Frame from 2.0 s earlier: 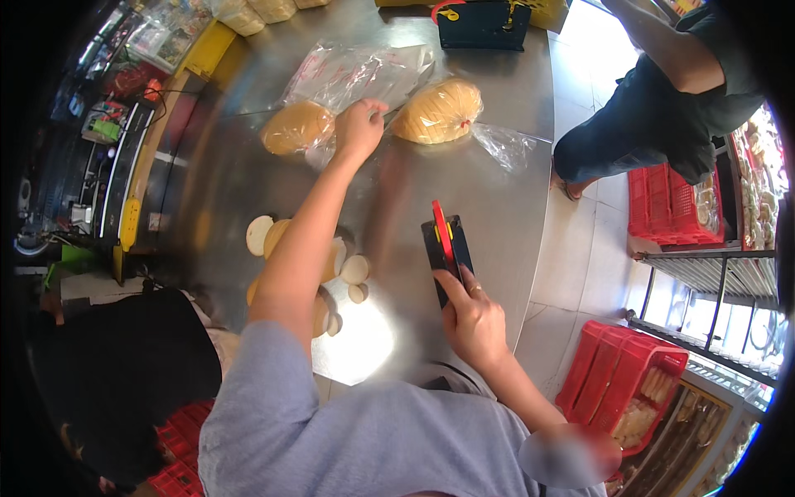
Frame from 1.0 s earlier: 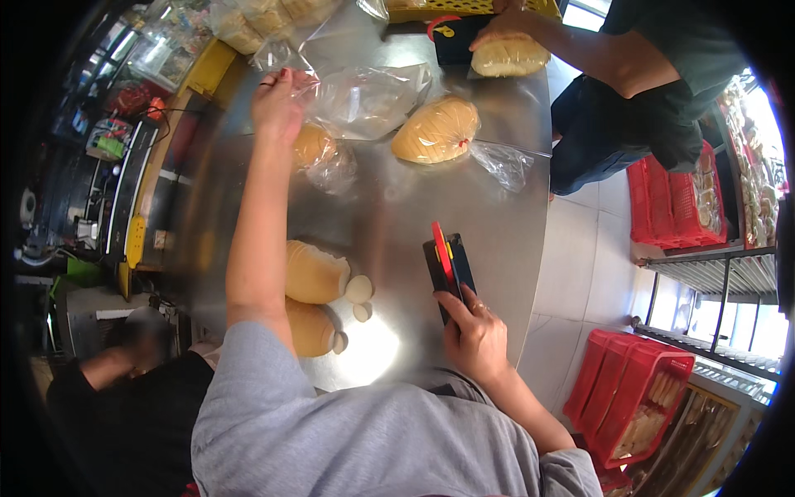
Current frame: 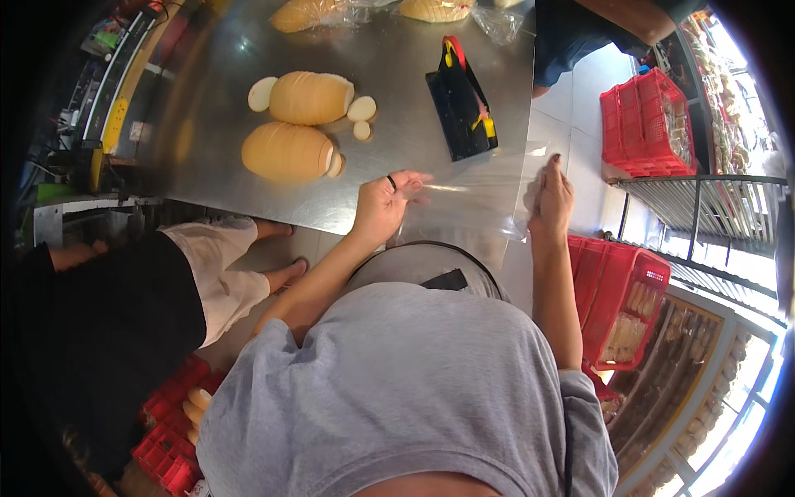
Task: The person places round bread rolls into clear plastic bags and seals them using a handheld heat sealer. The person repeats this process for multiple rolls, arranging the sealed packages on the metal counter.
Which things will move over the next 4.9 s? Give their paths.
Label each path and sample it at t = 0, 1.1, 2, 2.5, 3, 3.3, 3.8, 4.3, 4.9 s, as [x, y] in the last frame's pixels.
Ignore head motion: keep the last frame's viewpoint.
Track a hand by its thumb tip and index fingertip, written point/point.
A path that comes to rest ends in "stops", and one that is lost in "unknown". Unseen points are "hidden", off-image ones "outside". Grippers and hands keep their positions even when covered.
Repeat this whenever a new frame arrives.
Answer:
clear plastic bag: [472, 196] [444, 170] [318, 129] [357, 156] [360, 197] [383, 183] [392, 207] [388, 198] [384, 182]
left hand: [417, 183]/[428, 179] [358, 210]/[375, 185] [427, 50]/[405, 60] [378, 75]/[380, 87] [381, 167]/[386, 177] [310, 210]/[309, 210] [307, 182]/[297, 160] [249, 140]/[252, 144] [245, 131]/[253, 136]
right hand: [556, 155]/[545, 178] [514, 101]/[509, 103] [425, 20]/[420, 67] [411, 71]/[413, 77] [433, 107]/[431, 114] [481, 95]/[473, 70] [367, 211]/[371, 209] [340, 182]/[344, 184] [339, 170]/[343, 162]

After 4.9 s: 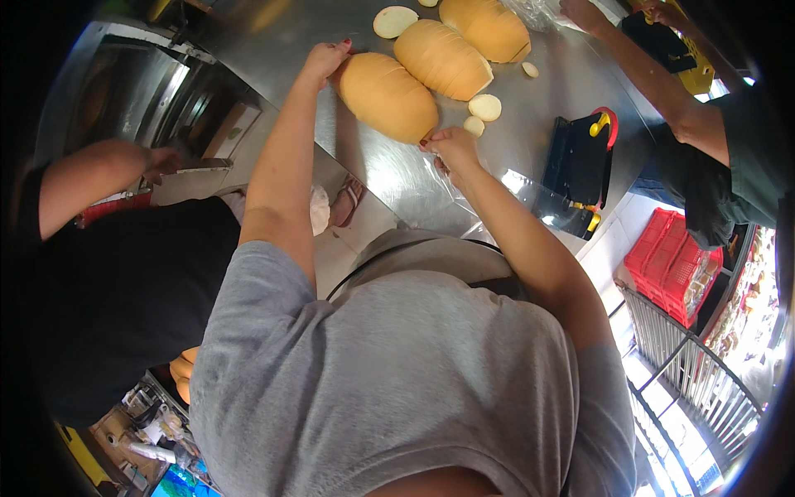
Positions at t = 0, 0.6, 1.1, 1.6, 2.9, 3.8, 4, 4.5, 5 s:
clear plastic bag: [466, 193] [458, 191] [451, 196] [485, 203] [407, 188] [408, 193] [407, 201] [406, 189] [417, 188]
sliced bread loaf: [386, 97] [384, 96] [409, 92] [429, 113] [418, 151] [439, 176] [436, 176] [438, 169] [434, 150]
small bread end slice: hidden hidden hidden [374, 71] [373, 74] [435, 105] [429, 106] hidden hidden
left hand: [347, 43]/[351, 53] [349, 54]/[345, 60] [404, 46]/[372, 49] [457, 120]/[437, 90] [362, 118]/[366, 75] [421, 96]/[430, 90] [417, 99]/[427, 88] [359, 177]/[365, 191] [398, 143]/[407, 138]
right hand: [423, 146]/[432, 139] [419, 148]/[430, 141] [415, 149]/[425, 144] [558, 226]/[545, 180] [436, 128]/[423, 112] [431, 136]/[417, 124] [431, 132]/[422, 116] [435, 112]/[428, 98] [455, 112]/[450, 99]

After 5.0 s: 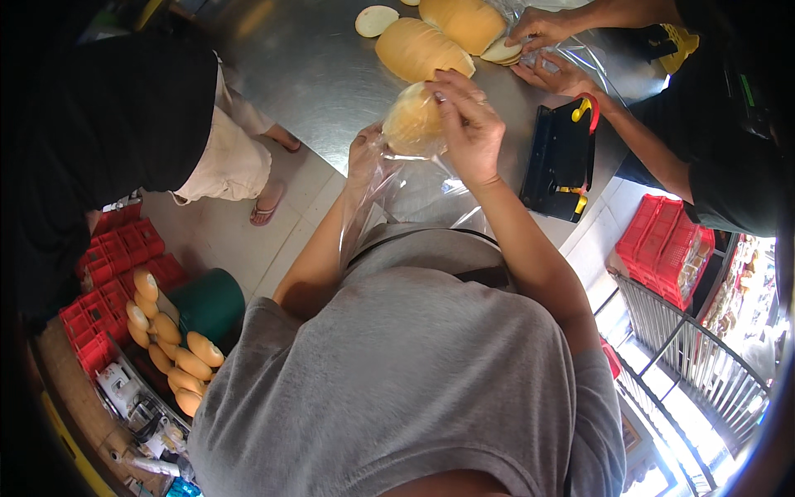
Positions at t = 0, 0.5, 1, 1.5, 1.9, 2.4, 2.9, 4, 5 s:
clear plastic bag: [404, 174] [434, 166] [431, 169] [414, 149] [484, 197] [505, 128] [442, 70] [473, 148] [510, 178]
sliced bread loaf: [416, 121] [454, 128] [449, 134] [403, 145] [428, 278] [588, 210] [510, 196] [455, 191] [472, 148]
left hand: [383, 134]/[392, 129] [395, 104]/[406, 109] [388, 113]/[402, 104] [456, 126]/[480, 122] [325, 17]/[364, 69] [438, 190]/[439, 67] [496, 104]/[490, 89] [485, 156]/[485, 140] [610, 290]/[616, 283]
right hand: [437, 97]/[431, 85] [514, 116]/[511, 109] [499, 124]/[493, 116] [529, 62]/[526, 59] [677, 105]/[628, 39] [566, 81]/[558, 68] [535, 207]/[545, 99] [471, 202]/[484, 175] [487, 175]/[507, 108]

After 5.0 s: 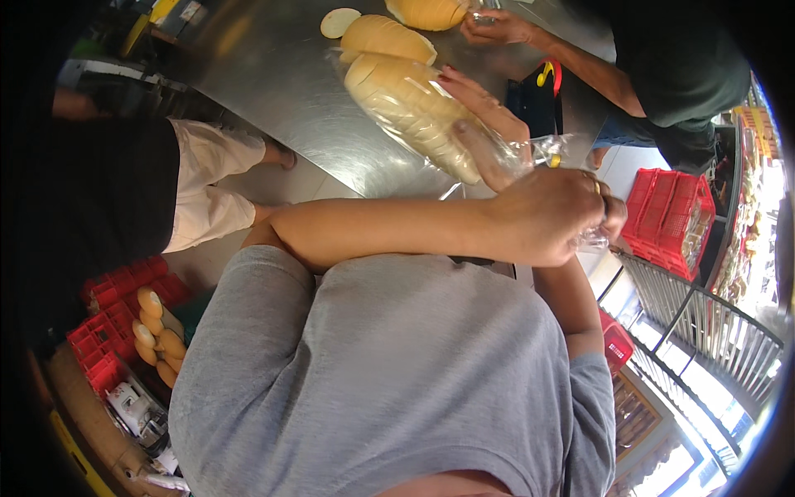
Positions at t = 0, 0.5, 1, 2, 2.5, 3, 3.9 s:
clear plastic bag: [460, 137] [498, 101] [480, 80] [403, 122] [521, 155] [475, 164] [534, 16]
sliced bread loaf: [416, 114] [438, 106] [405, 101] [455, 159] [495, 159] [463, 161] [538, 27]
left hand: [592, 241]/[596, 231] [421, 106]/[463, 114] [355, 57]/[356, 25] [378, 51]/[426, 33] [519, 166]/[522, 131] [504, 178]/[500, 165] outside
right hand: [441, 141]/[447, 73] [535, 85]/[501, 72] [501, 25]/[434, 32] [432, 123]/[442, 109] [564, 121]/[559, 126] [528, 156]/[530, 165] [528, 123]/[534, 102]

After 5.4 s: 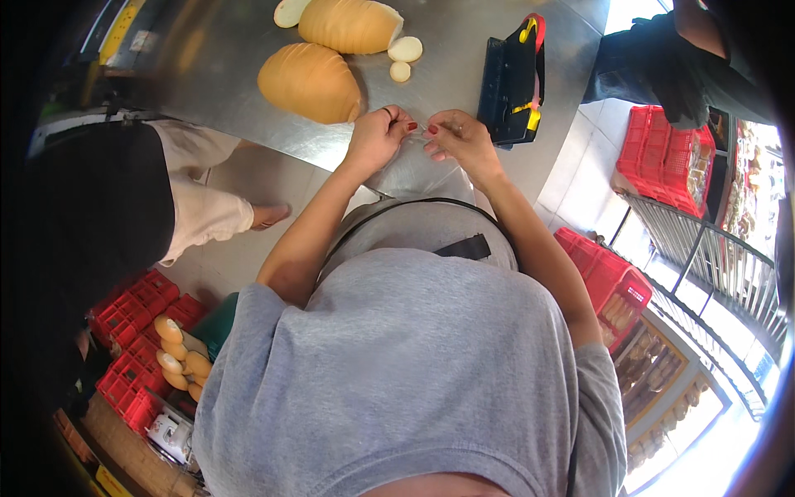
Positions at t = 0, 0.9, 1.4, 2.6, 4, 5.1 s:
clear plastic bag: [420, 168] [303, 139] [333, 203] [434, 177] [439, 147] [466, 156]
sliced bread loaf: [311, 83] [311, 83] [311, 83] [311, 83] [314, 83] [371, 87]
small bread end slice: hidden [369, 124] [369, 124] [369, 124] [359, 107] hidden
left hand: [410, 125]/[404, 127] [194, 133]/[198, 140] [328, 153]/[318, 135] [381, 150]/[383, 168] [271, 50]/[281, 59] [391, 97]/[374, 60]
right hand: [438, 118]/[432, 130] [442, 130]/[437, 120] [330, 149]/[338, 143] [499, 120]/[503, 138] [352, 127]/[370, 107] [451, 179]/[470, 160]

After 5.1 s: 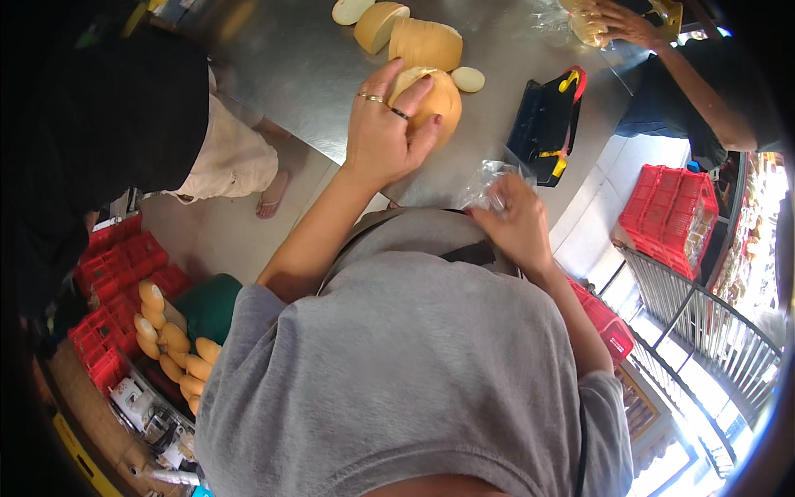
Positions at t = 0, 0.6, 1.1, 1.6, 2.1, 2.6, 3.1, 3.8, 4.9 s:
clear plastic bag: [491, 189] [420, 237] [381, 192] [369, 171] [414, 146] [440, 159] [411, 168] [440, 119] [567, 134]
sliced bread loaf: [425, 106] [429, 122] [406, 112] [397, 109] [416, 111] [452, 138] [413, 152] [476, 155] [519, 184]
left hand: [437, 118]/[431, 80] [438, 117]/[400, 45] [424, 130]/[382, 47] [280, 158]/[295, 156] [385, 120]/[388, 124] [400, 116]/[399, 114] [406, 124]/[432, 116] [362, 83]/[371, 83] [595, 161]/[613, 146]
right hand: [473, 208]/[493, 193] [437, 112]/[436, 99] [395, 105]/[391, 91] [397, 93]/[391, 84] [441, 83]/[431, 69] [503, 124]/[497, 116] [478, 112]/[479, 101] [491, 140]/[492, 103] [509, 176]/[514, 118]

